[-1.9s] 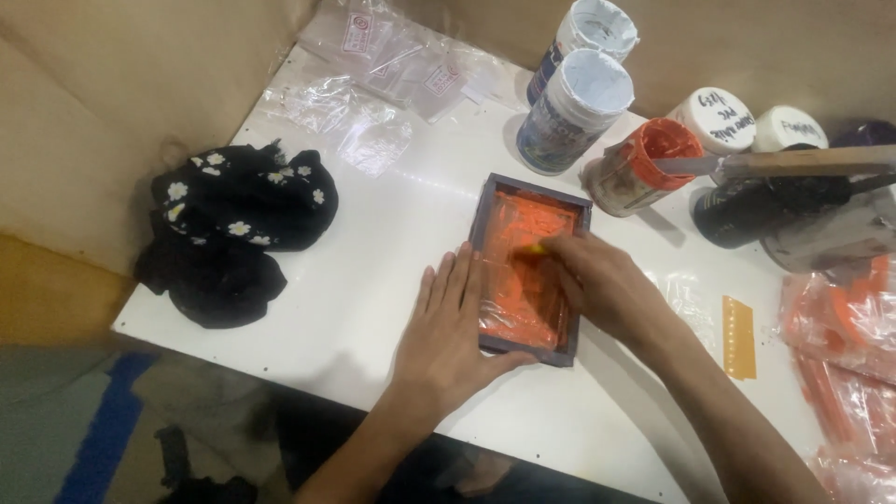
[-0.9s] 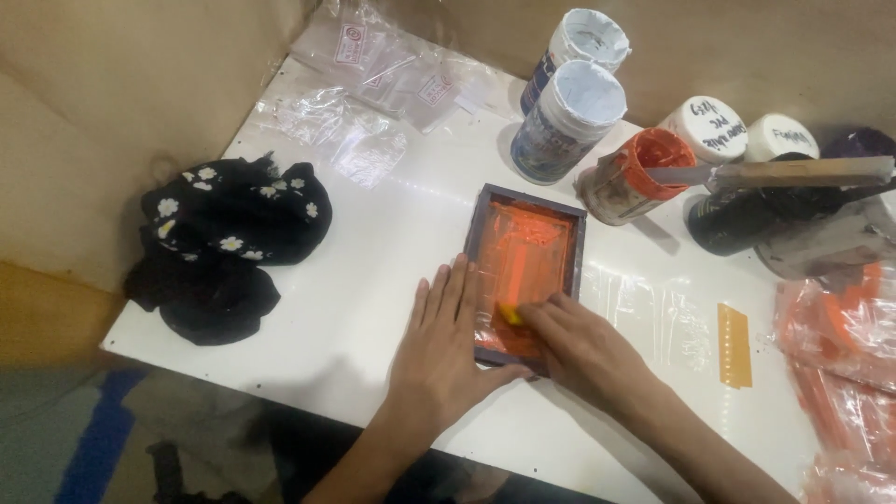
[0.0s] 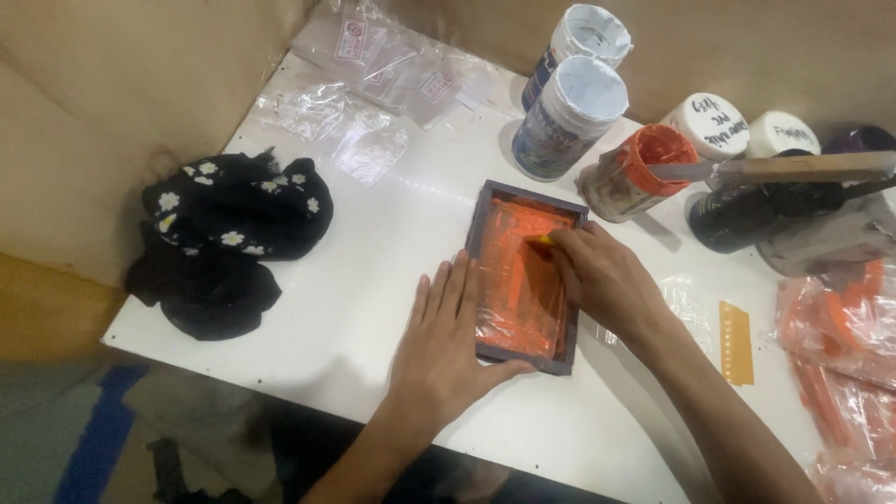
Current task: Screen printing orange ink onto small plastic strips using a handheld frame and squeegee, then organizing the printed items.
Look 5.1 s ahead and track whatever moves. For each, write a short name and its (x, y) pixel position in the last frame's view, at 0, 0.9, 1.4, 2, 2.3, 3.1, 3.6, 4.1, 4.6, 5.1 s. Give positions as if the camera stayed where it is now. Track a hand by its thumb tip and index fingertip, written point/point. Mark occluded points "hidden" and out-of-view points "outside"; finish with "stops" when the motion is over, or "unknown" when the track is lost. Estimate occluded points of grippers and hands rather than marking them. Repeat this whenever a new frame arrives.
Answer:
dark-edged screen printing frame with orange ink: (524, 277) (520, 275) (519, 275) (522, 278) (521, 278) (526, 277) (460, 251) (562, 292) (583, 291) (579, 290)
small yellow squeegee: (540, 242) (507, 316) (509, 279) (560, 204) (534, 194) (538, 197) (466, 158) (574, 197) (591, 212) (587, 213)
left hand: (537, 365)/(471, 263) (535, 364)/(475, 263) (537, 362)/(475, 261) (537, 363)/(472, 264) (538, 363)/(470, 264) (475, 287)/(457, 273) (402, 275)/(386, 262) (502, 305)/(493, 276) (541, 303)/(521, 283) (561, 314)/(512, 273)
right hand: (556, 251)/(556, 252) (526, 337)/(509, 313) (529, 301)/(515, 283) (573, 214)/(569, 201) (546, 199)/(535, 185) (625, 240)/(605, 215) (642, 238)/(615, 212) (693, 285)/(663, 266) (638, 303)/(639, 275) (635, 301)/(642, 271)

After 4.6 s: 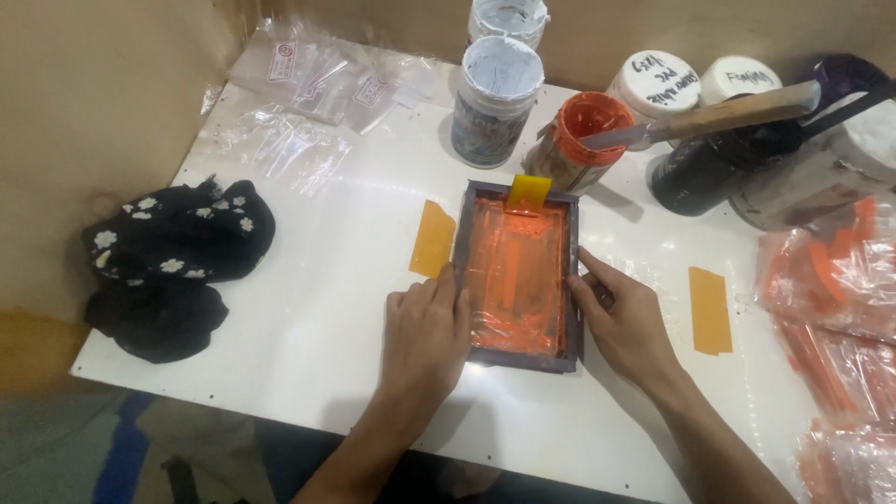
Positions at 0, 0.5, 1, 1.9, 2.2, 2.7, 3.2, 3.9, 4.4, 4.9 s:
dark-edged screen printing frame with orange ink: (517, 276) (512, 275) (510, 278) (500, 275) stops
small yellow squeegee: (528, 195) (523, 196) (519, 195) (507, 296) (507, 239) (529, 232) (513, 252) (510, 245) (521, 226) (520, 203)
left hand: (468, 293)/(455, 275) (486, 302)/(441, 266) (542, 361)/(462, 266) (538, 357)/(460, 266) (539, 358)/(456, 266) (539, 357)/(455, 270) (538, 356)/(455, 264) (540, 358)/(457, 268) (538, 358)/(454, 267) (516, 336)/(450, 264)
right hand: (574, 281)/(578, 253) (574, 280)/(583, 248) (516, 195)/(517, 191) (530, 324)/(512, 293) (524, 256)/(512, 240) (539, 246)/(538, 233) (527, 267)/(519, 252) (525, 257)/(517, 244) (541, 238)/(532, 222) (568, 202)/(565, 165)

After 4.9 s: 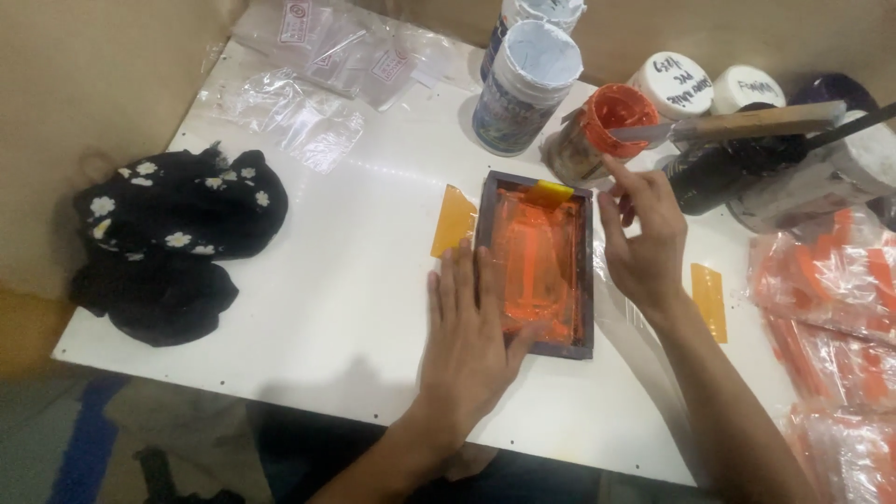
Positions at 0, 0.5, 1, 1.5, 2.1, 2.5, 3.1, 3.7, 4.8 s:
dark-edged screen printing frame with orange ink: (535, 265) (539, 264) (539, 264) (537, 260) (537, 245) (623, 282) (607, 284) stops
small yellow squeegee: (550, 195) (550, 195) (550, 195) (549, 175) (540, 153) (630, 194) (616, 207) (605, 202) (595, 205)
left hand: (546, 323)/(483, 249) (498, 294)/(476, 274) (493, 296)/(477, 271) (478, 288)/(468, 273) (468, 284)/(453, 262) (567, 310)/(556, 284) (565, 314)/(553, 290) (563, 312)/(544, 294) (620, 363)/(560, 274)
right hand: (603, 194)/(606, 156) (608, 217)/(588, 202) (627, 226)/(605, 202) (626, 227)/(600, 206) (687, 230)/(658, 211) (683, 288)/(688, 258) (648, 297)/(657, 268) (644, 292)/(655, 261) (605, 210)/(597, 199)

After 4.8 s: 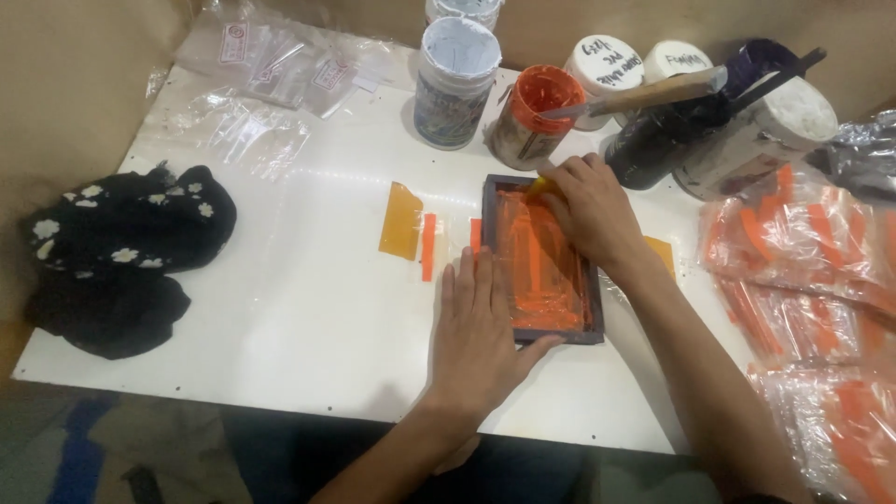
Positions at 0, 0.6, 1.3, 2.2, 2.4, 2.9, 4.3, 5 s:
small yellow squeegee: (540, 188) (532, 228) (533, 275) (529, 228) (520, 272) (522, 213) (532, 193) (531, 192)
left hand: (565, 335)/(500, 255) (563, 333)/(498, 251) (563, 336)/(498, 255) (565, 336)/(495, 252) (563, 336)/(498, 251) (563, 337)/(496, 255) (562, 336)/(495, 255) (415, 260)/(409, 219)
right hand: (542, 190)/(537, 181) (547, 239)/(533, 225) (548, 289)/(534, 266) (546, 238)/(536, 228) (530, 286)/(523, 269) (537, 220)/(520, 213) (545, 199)/(525, 175) (495, 320)/(578, 240)

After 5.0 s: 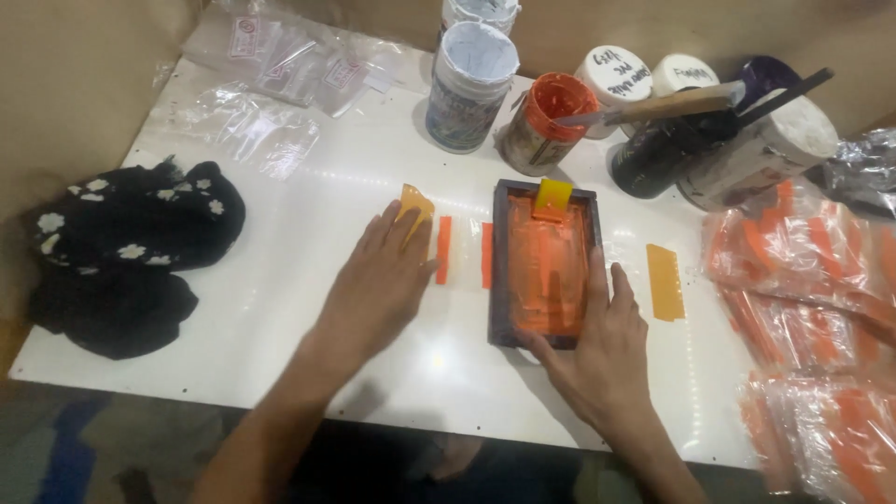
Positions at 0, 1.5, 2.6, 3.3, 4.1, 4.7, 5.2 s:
dark-edged screen printing frame with orange ink: (545, 263) (579, 261) (572, 273) (577, 272) stops
small yellow squeegee: (552, 199) (573, 188) (576, 204) (580, 206) (592, 221) (571, 263) (568, 246)
clear plastic strip printed with orange stripes: (475, 253) (509, 260) (482, 263) (480, 256) stops
left hand: (432, 264)/(427, 223) (424, 262)/(424, 217) (385, 265)/(391, 215) (389, 265)/(390, 211) (581, 358)/(546, 252) (581, 358)/(548, 256) (582, 360)/(543, 259)
right hand: (513, 326)/(596, 248) (588, 339)/(630, 261) (533, 350)/(611, 266) (536, 360)/(616, 269) (601, 230)/(601, 220) (584, 305)/(578, 258) (592, 280)/(576, 240)

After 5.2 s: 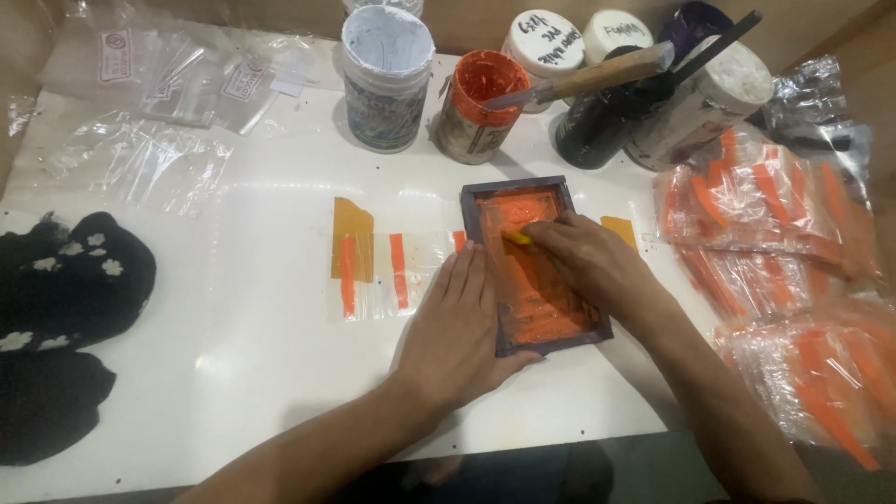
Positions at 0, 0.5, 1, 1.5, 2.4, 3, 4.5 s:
small yellow squeegee: (517, 238) (543, 269) (546, 316) (524, 265) (544, 317) (530, 192) (528, 194)
left hand: (546, 358)/(492, 258) (544, 357)/(494, 258) (544, 355)/(495, 257) (544, 357)/(495, 256) (542, 355)/(497, 256) (542, 357)/(491, 258) (304, 336)/(322, 300)
right hand: (547, 268)/(524, 230) (571, 281)/(548, 264) (572, 336)/(549, 310) (540, 290)/(530, 264) (574, 332)/(545, 307) (549, 195)/(523, 168) (480, 357)/(569, 268)

